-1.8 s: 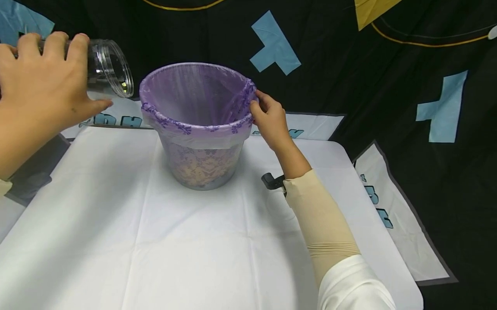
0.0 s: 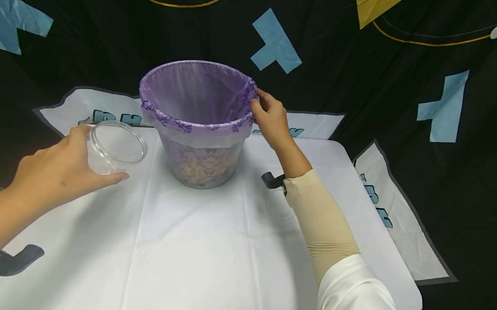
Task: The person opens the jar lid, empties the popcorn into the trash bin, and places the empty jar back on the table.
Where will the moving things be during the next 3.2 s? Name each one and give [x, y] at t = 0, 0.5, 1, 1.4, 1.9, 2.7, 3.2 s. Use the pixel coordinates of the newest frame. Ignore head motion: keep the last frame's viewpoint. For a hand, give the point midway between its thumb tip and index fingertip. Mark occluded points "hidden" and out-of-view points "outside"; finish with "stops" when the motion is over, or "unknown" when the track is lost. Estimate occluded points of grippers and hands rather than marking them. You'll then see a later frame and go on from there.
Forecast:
clear plastic jar: [112, 149] [124, 167] [144, 185] [155, 196] [171, 209] [207, 228] [213, 232]
left hand: [102, 153] [114, 169] [134, 185] [145, 195] [165, 208] [198, 226] [205, 230]

